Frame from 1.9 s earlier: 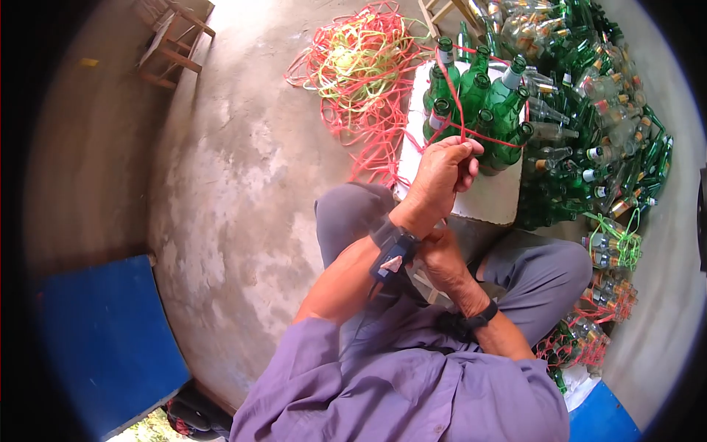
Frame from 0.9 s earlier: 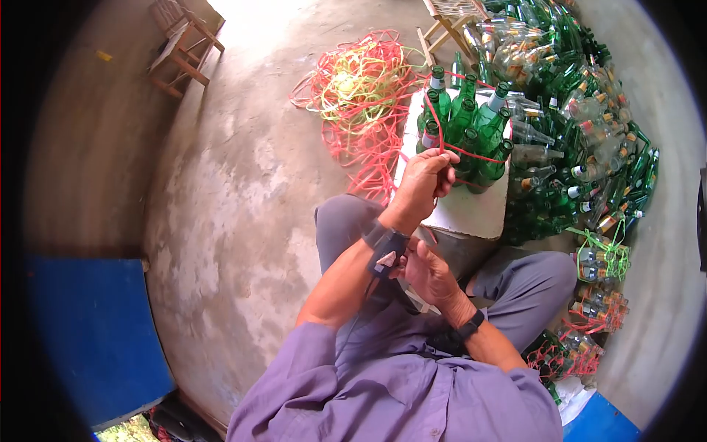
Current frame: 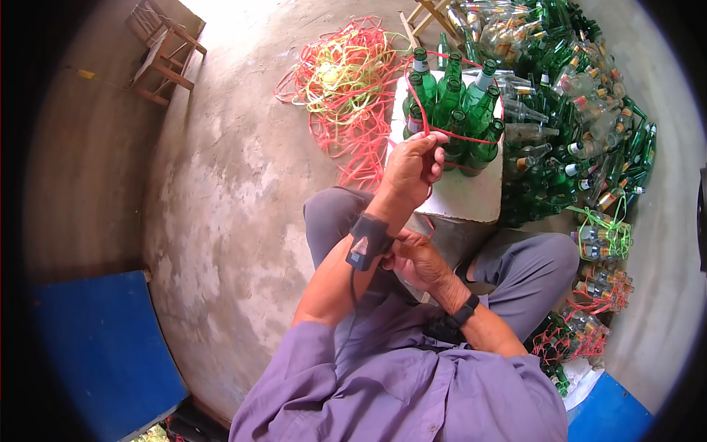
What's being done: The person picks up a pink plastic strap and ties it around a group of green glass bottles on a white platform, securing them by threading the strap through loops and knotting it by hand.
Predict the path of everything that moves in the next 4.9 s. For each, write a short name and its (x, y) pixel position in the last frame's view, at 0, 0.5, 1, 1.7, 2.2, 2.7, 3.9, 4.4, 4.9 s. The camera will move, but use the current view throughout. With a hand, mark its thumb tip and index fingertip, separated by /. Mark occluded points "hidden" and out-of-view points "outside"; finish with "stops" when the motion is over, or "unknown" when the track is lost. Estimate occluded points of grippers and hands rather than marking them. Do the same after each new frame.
pink plastic strap: (425, 120) (428, 120) (416, 118) (420, 118) (422, 118) (444, 122) (431, 119) (437, 122) (440, 121)
right hand: (399, 243)/(379, 236) (397, 241)/(382, 236) (422, 268)/(416, 262) (409, 253)/(404, 248) (395, 245)/(391, 241) (401, 250)/(396, 248) (409, 265)/(405, 259) (408, 273)/(405, 267) (407, 258)/(404, 256)

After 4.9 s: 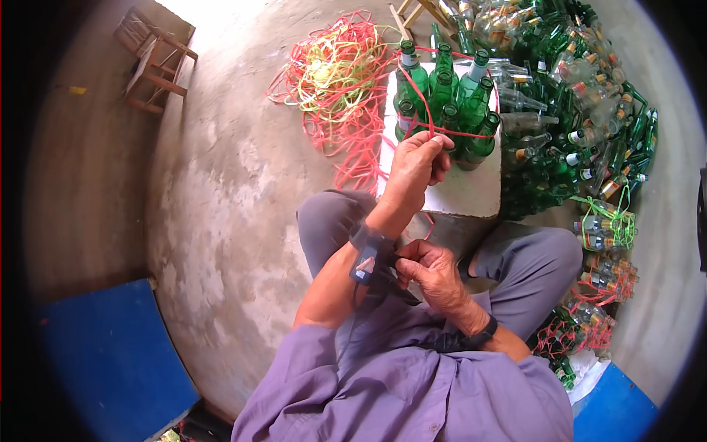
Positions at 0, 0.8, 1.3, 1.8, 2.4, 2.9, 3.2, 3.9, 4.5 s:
pink plastic strap: (430, 118) (434, 122) (430, 122) (436, 125) (443, 128) (442, 133) (442, 136) (417, 128) (420, 131)
left hand: (440, 138)/(450, 146) (444, 143)/(456, 153) (439, 142)/(450, 151) (446, 148)/(454, 157) (450, 159)/(449, 162) (446, 173)/(449, 176) (451, 176)/(457, 183) (418, 156)/(433, 169) (421, 155)/(438, 163)
right hand: (400, 263)/(397, 261) (394, 259)/(392, 254) (390, 253)/(389, 250) (398, 261)/(394, 251) (400, 274)/(388, 256) (403, 273)/(394, 264) (403, 275)/(394, 266) (400, 270)/(389, 266) (435, 246)/(391, 232)

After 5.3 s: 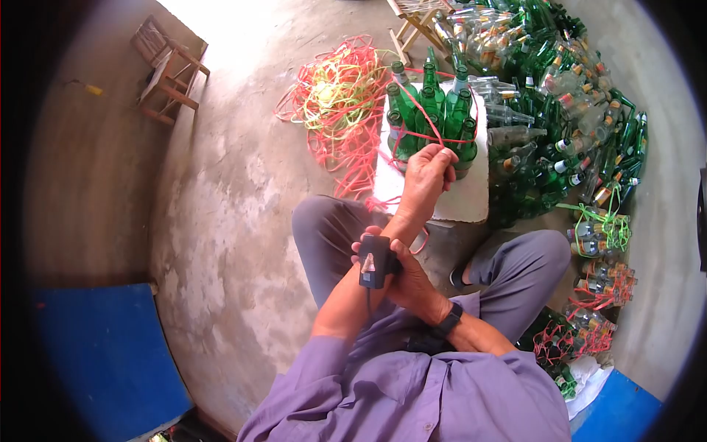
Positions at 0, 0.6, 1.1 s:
pink plastic strap: (434, 130) (438, 141) (437, 145)
left hand: (448, 152)/(455, 162) (439, 178)/(435, 178) (437, 191)/(435, 187)
right hand: (398, 241)/(368, 231) (405, 241)/(392, 235) (396, 240)/(381, 246)

